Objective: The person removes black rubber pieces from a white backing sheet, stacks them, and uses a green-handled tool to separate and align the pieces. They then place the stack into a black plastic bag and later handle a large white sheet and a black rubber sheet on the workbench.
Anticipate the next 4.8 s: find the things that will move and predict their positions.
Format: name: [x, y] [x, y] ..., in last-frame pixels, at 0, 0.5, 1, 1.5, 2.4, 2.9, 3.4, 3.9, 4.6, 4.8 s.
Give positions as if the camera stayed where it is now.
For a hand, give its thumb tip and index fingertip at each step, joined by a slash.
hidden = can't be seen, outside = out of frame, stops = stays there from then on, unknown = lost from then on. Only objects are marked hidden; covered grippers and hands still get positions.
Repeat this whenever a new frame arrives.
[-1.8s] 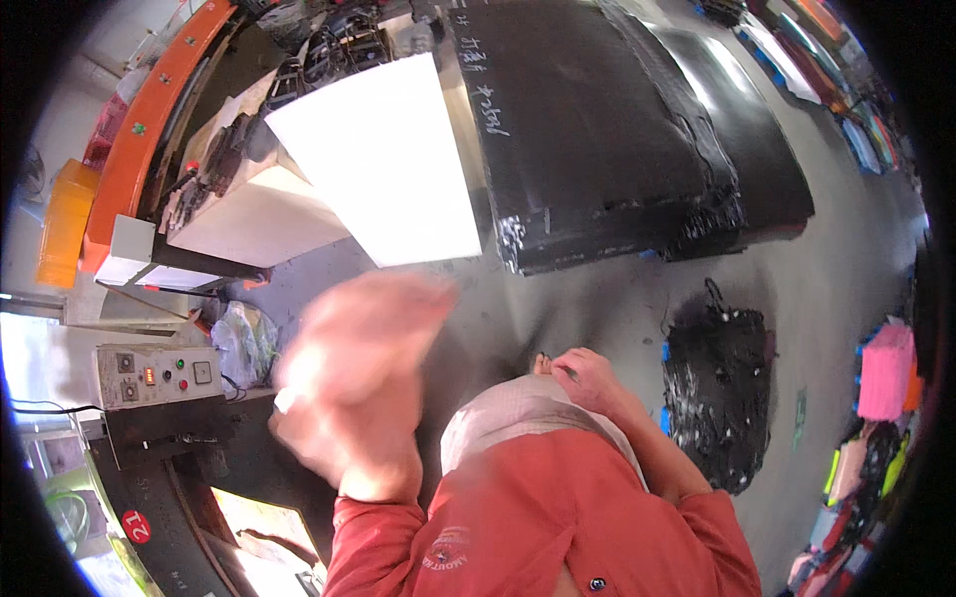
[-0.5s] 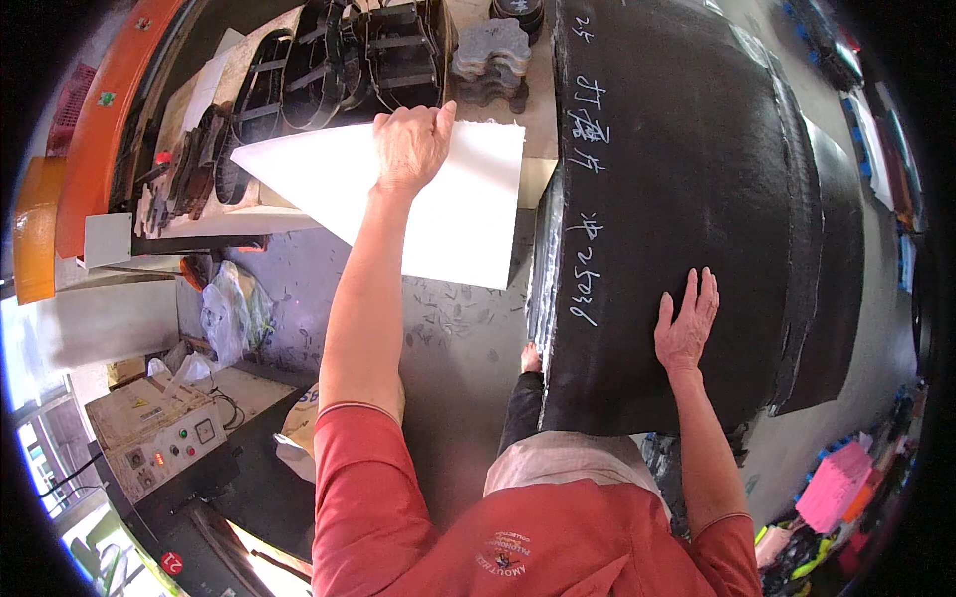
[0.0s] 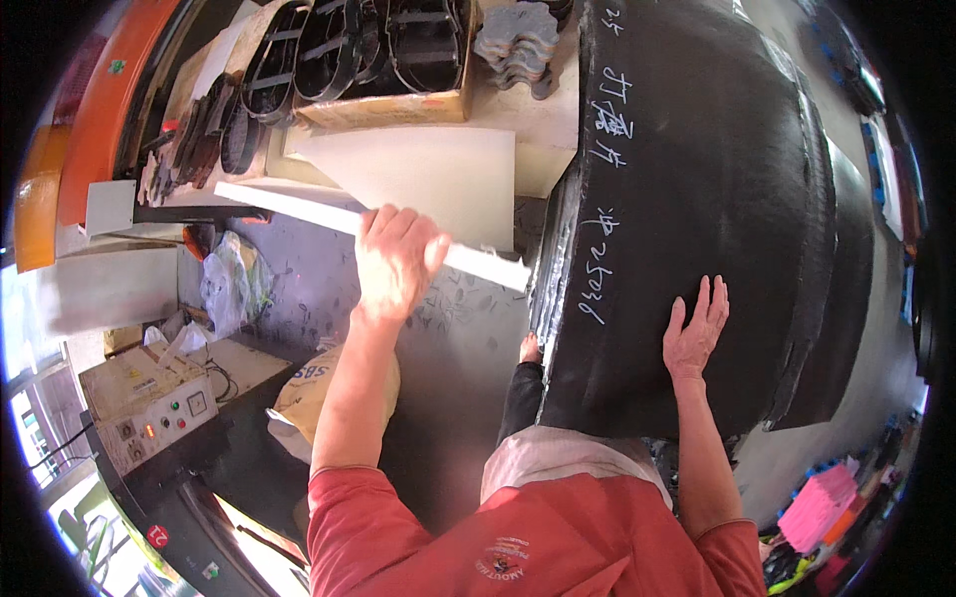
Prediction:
large thick white plastic board: [373, 227] [382, 304] [369, 333] [364, 344] [349, 367] [343, 364] [347, 340] [345, 346] [338, 339] [328, 330]
smaller thin white plastic board: [426, 179] [426, 179] [393, 186] [356, 235] [373, 300] [359, 304] [316, 293] [358, 250] [344, 247] [296, 283]
left hand: [452, 232]/[430, 240] [391, 337]/[395, 344] [392, 402]/[394, 395] [395, 417]/[397, 408] [398, 427]/[398, 418] [399, 417]/[403, 409] [410, 409]/[397, 406] [398, 421]/[390, 421] [402, 405]/[390, 409] [404, 390]/[391, 396]
right hand: [681, 302]/[707, 278] [614, 241]/[624, 201] [486, 162]/[496, 145] [462, 265]/[460, 256] [420, 362]/[420, 331] [422, 363]/[427, 325] [428, 317]/[425, 297] [461, 214]/[477, 201] [469, 209]/[466, 166] [460, 300]/[461, 273]

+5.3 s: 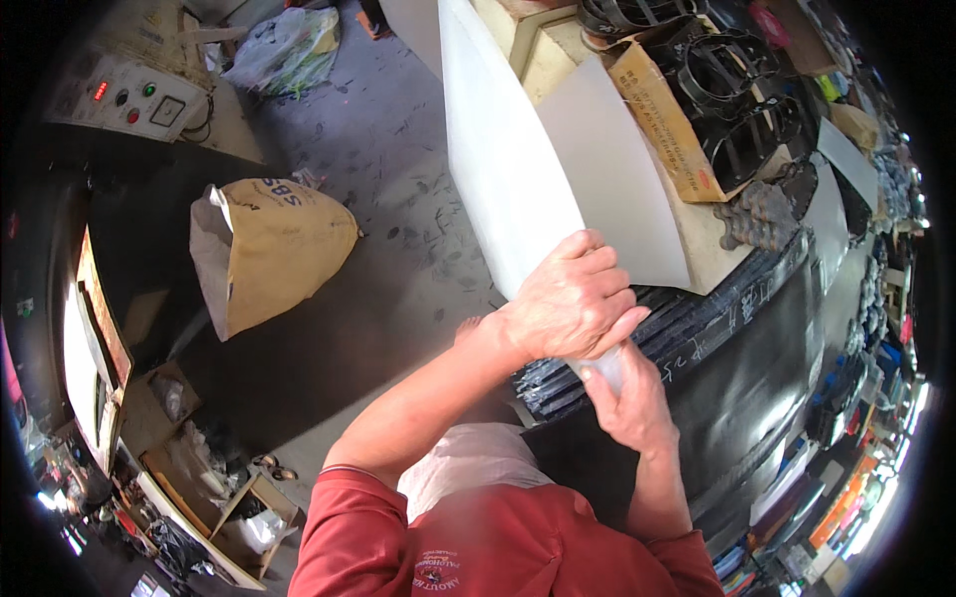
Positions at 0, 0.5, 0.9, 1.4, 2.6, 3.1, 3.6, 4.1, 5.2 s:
large thick white plastic board: [505, 172] [561, 172] [583, 159] [563, 194] stops
black rubber sheet: hidden [713, 521] [713, 521] [713, 521] [680, 485] [685, 493] [739, 556] [663, 555] outside
left hand: [634, 314]/[605, 313] [696, 268]/[689, 263] [706, 249]/[723, 231] [699, 420]/[724, 402] unknown
right hand: [588, 370]/[607, 324] [657, 390]/[685, 367] [618, 442]/[636, 430] [658, 501]/[669, 496] [655, 551]/[649, 565] [662, 563]/[657, 565] [681, 579]/[677, 569] outside outside

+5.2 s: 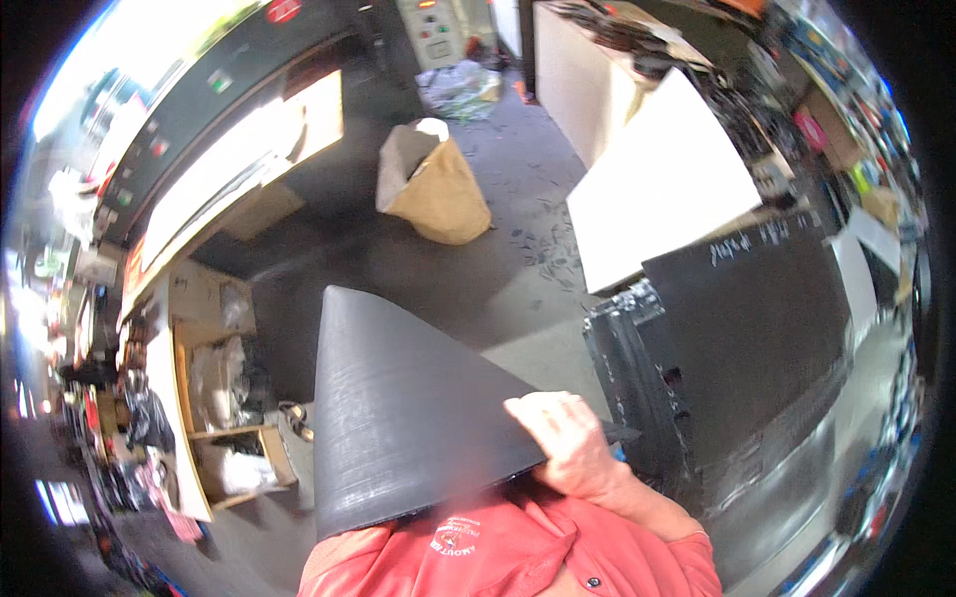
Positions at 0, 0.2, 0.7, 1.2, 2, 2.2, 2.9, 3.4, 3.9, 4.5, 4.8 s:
black rubber sheet: [411, 410] [343, 412] [211, 392] [216, 300] [214, 205] [210, 202] [230, 203] [201, 207] [208, 213] [208, 207] [213, 201]
left hand: [369, 301]/[382, 302] [317, 334]/[331, 333] [234, 373]/[247, 373] [217, 341]/[229, 343] [179, 260]/[183, 271] [176, 253]/[180, 265] [182, 282]/[191, 283] [164, 249]/[168, 247] [167, 237]/[168, 246] [167, 207]/[165, 205] [169, 198]/[170, 197]
right hand: [532, 438]/[515, 405] [389, 476]/[361, 450] [217, 367]/[202, 363] [248, 218]/[248, 198] [263, 153]/[275, 130] [268, 163]/[279, 146] [276, 217]/[293, 216] [238, 182]/[247, 179] [242, 150]/[255, 143] [234, 137]/[244, 129] [234, 131]/[243, 123]

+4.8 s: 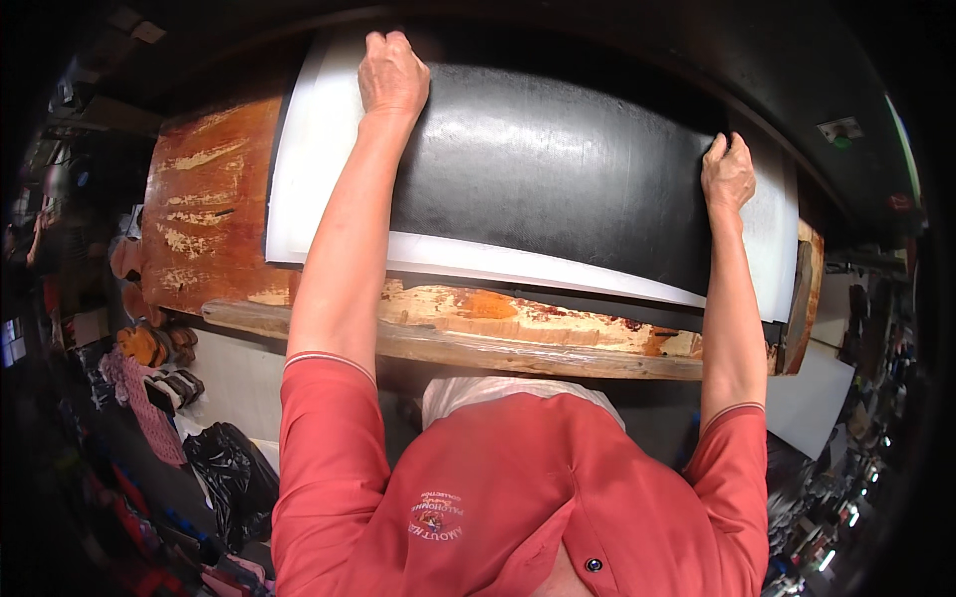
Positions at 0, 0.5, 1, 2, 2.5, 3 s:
black rubber sheet: [556, 172] [550, 177] [558, 164] [564, 178] [551, 149] [522, 140]
sole-shaped metal cutting die: [799, 306] [799, 306] [799, 284] [795, 312] [538, 157] [444, 110]
left hand: [403, 52]/[400, 47] [441, 90]/[416, 64] [432, 137]/[409, 101] [386, 127]/[368, 121] [399, 143]/[395, 134] [403, 147]/[403, 138]
right hand: [722, 136]/[732, 135] [708, 133]/[710, 134] [780, 305]/[803, 287] [796, 345]/[799, 314] [532, 246]/[571, 156] [440, 180]/[471, 95]

